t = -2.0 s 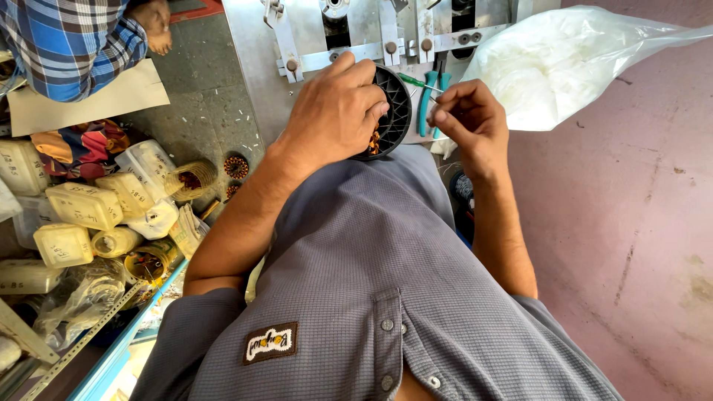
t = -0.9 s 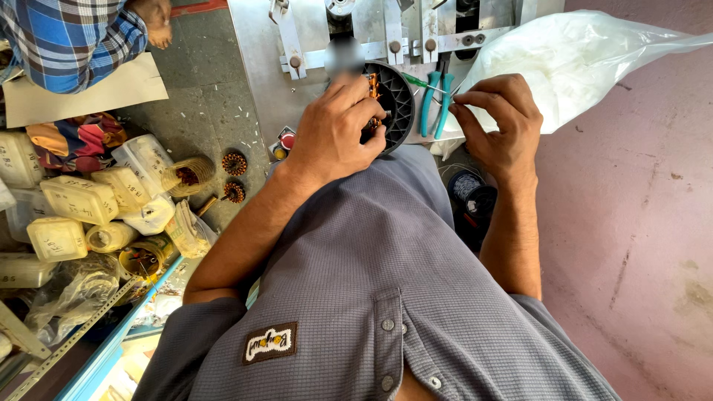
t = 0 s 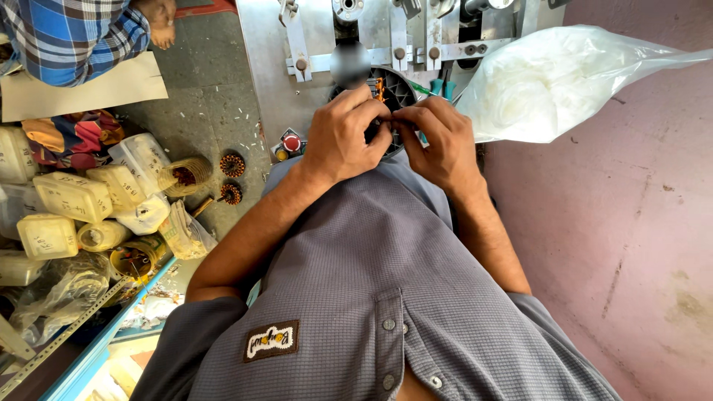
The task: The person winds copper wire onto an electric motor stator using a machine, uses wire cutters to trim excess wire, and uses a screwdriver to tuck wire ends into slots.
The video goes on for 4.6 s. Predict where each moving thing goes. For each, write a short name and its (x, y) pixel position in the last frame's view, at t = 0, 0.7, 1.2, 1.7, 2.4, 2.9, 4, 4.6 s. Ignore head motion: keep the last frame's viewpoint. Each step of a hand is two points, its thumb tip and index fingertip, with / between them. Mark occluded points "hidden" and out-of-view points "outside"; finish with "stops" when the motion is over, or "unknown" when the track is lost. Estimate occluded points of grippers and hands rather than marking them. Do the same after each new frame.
copper-wound motor stator: (374, 111) (372, 119) (372, 120) (375, 120) (377, 118) (378, 118) (369, 127) (367, 120)
left hand: (384, 123)/(379, 119) (381, 131)/(378, 124) (383, 132)/(379, 128) (384, 132)/(381, 128) (385, 131)/(382, 127) (387, 130)/(384, 125) (375, 111)/(378, 108) (381, 125)/(378, 111)
right hand: (398, 118)/(398, 112) (400, 140)/(401, 133) (402, 128)/(405, 124) (405, 136)/(408, 131) (406, 124)/(412, 119) (400, 149)/(402, 142) (413, 124)/(418, 123) (385, 99)/(395, 95)

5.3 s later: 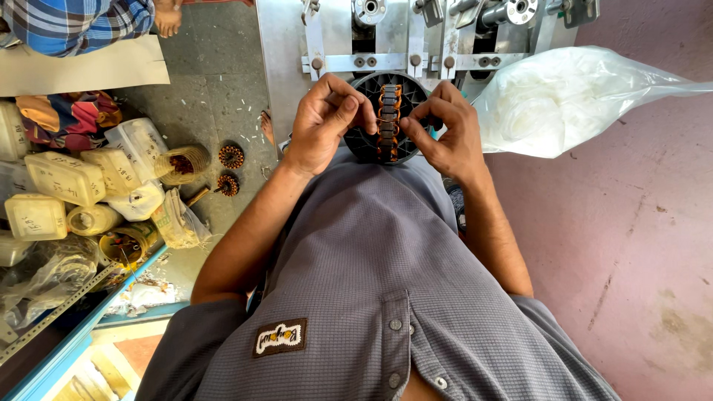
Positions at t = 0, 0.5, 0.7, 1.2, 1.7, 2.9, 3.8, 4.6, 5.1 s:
teal-handled wire cutters: (454, 101) (454, 101) (454, 101) (461, 102) (482, 125) (472, 179) (444, 171) (438, 169) (441, 166)
left hand: (350, 103)/(355, 103) (365, 121)/(372, 90) (365, 126)/(372, 104) (352, 126)/(349, 125) (320, 116)/(319, 120) (412, 123)/(409, 115) (421, 108)/(405, 114) (422, 109)/(406, 114) (421, 104)/(411, 109)
right hand: (402, 123)/(414, 122) (461, 106)/(470, 113) (435, 127)/(447, 122) (435, 131)/(449, 114) (466, 164)/(482, 149) (449, 205)/(456, 198) (434, 196)/(424, 184) (428, 190)/(428, 188) (431, 183)/(421, 176)

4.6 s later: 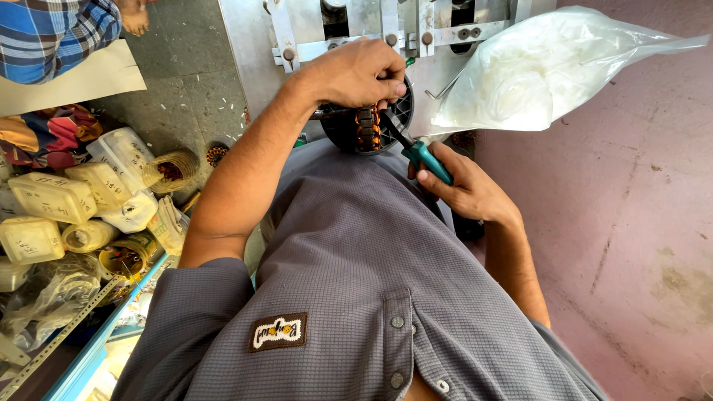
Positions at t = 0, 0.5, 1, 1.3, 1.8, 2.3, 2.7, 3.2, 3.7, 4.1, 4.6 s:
copper-wound motor stator: (368, 116) (369, 115) (370, 117) (369, 117) (369, 117) (366, 113) (374, 106) (368, 101) (372, 101) (366, 102) (366, 103)
teal-handled wire cutters: (420, 154) (422, 151) (420, 150) (419, 149) (419, 148) (442, 101) (434, 82) stops
left hand: (403, 90)/(387, 97) (402, 85)/(393, 91) (402, 87)/(390, 92) (404, 87)/(391, 92) (404, 84)/(395, 89) (394, 69)/(384, 83) (394, 106)/(386, 118) (389, 135)/(380, 141) (389, 140)/(380, 136) (391, 149)/(383, 138) (402, 144)/(411, 121)
right hand: (416, 175)/(418, 172) (419, 167)/(408, 161) (416, 165)/(406, 163) (414, 160)/(409, 166) (416, 162)/(413, 165) (427, 122)/(438, 118) (405, 97)/(431, 92) (475, 82)/(479, 75) (404, 136)/(403, 123) (399, 142)/(401, 134) (410, 129)/(416, 128)

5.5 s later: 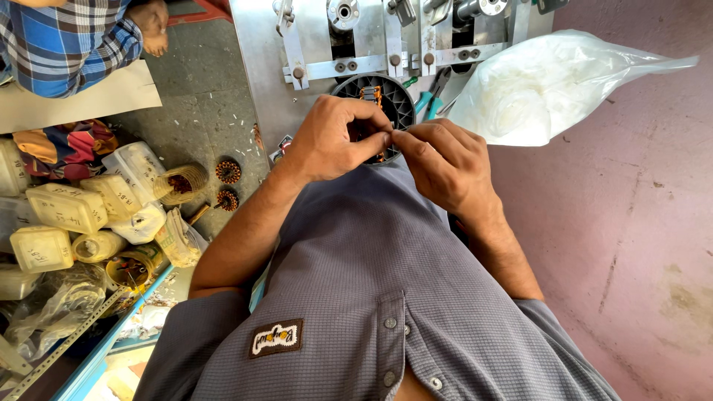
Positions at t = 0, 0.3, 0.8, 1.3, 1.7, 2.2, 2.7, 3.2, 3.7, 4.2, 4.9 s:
left hand: (388, 138)/(389, 136) (390, 142)/(391, 137) (384, 105)/(386, 104) (383, 122)/(380, 119) (373, 138)/(370, 130) (378, 125)/(379, 124) (384, 140)/(386, 135) (377, 130)/(379, 127) (375, 126)/(377, 128) (386, 135)/(387, 135) (384, 116)/(383, 115)
right hand: (404, 137)/(397, 131) (402, 138)/(406, 135) (378, 127)/(377, 124) (390, 126)/(396, 122) (381, 139)/(393, 117) (394, 133)/(395, 134) (399, 136)/(403, 138) (387, 139)/(402, 123) (395, 144)/(412, 119) (407, 138)/(399, 138) (424, 131)/(422, 138)

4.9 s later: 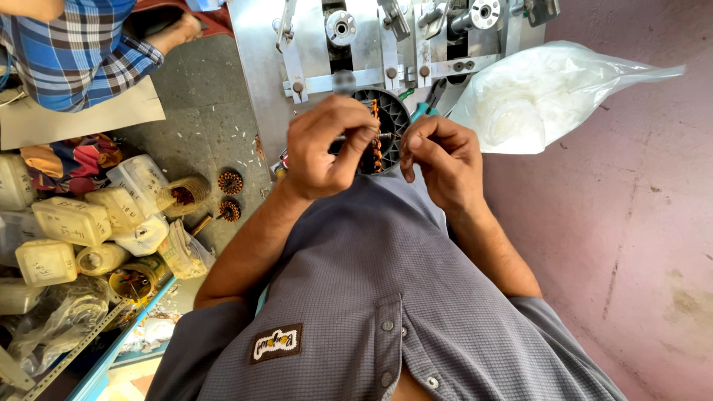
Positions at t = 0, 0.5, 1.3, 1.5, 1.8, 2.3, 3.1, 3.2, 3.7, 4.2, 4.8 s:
copper-wound motor stator: (369, 135) (372, 148) (349, 115) (353, 102) (359, 101) (370, 106) (377, 114) (378, 114) (383, 114) stops
left hand: (375, 124)/(374, 124) (386, 138)/(383, 130) (346, 102)/(348, 66) (345, 90)/(347, 53) (342, 87)/(342, 57) (350, 103)/(353, 79) (363, 128)/(365, 119) (364, 125)/(365, 127) (354, 144)/(345, 97) (369, 130)/(355, 74) (361, 133)/(357, 107)
right hand: (415, 138)/(413, 145) (398, 139)/(402, 135) unknown

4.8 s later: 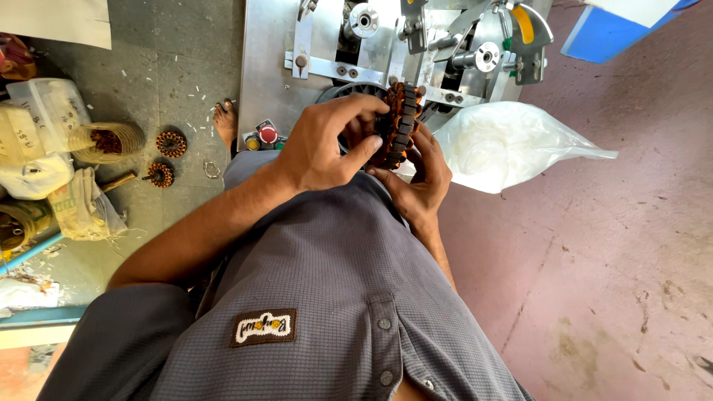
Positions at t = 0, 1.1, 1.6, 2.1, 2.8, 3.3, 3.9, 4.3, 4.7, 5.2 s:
copper-wound motor stator: (398, 126) (376, 136) (371, 129) (377, 129) (369, 126) (368, 136) (371, 137) stops
green-handled screwdriver: hidden hidden hidden hidden (459, 119) (415, 161) (402, 164) (395, 148) (423, 138) (405, 148)
left hand: (375, 137)/(380, 113) (346, 127)/(342, 124) (347, 125)/(349, 118) (352, 139)/(354, 130) (378, 173)/(395, 96) (377, 172)/(396, 97) (364, 147)/(380, 126) (367, 144)/(381, 121) (369, 137)/(383, 124) (369, 134)/(384, 124)
right hand: (366, 169)/(407, 122) (357, 178)/(384, 132) (374, 161)/(394, 117) (398, 117)/(401, 104) (462, 118)/(483, 111) (399, 153)/(441, 145) (392, 153)/(421, 163) (390, 141)/(409, 135) (409, 129)/(444, 116) (397, 135)/(425, 114)

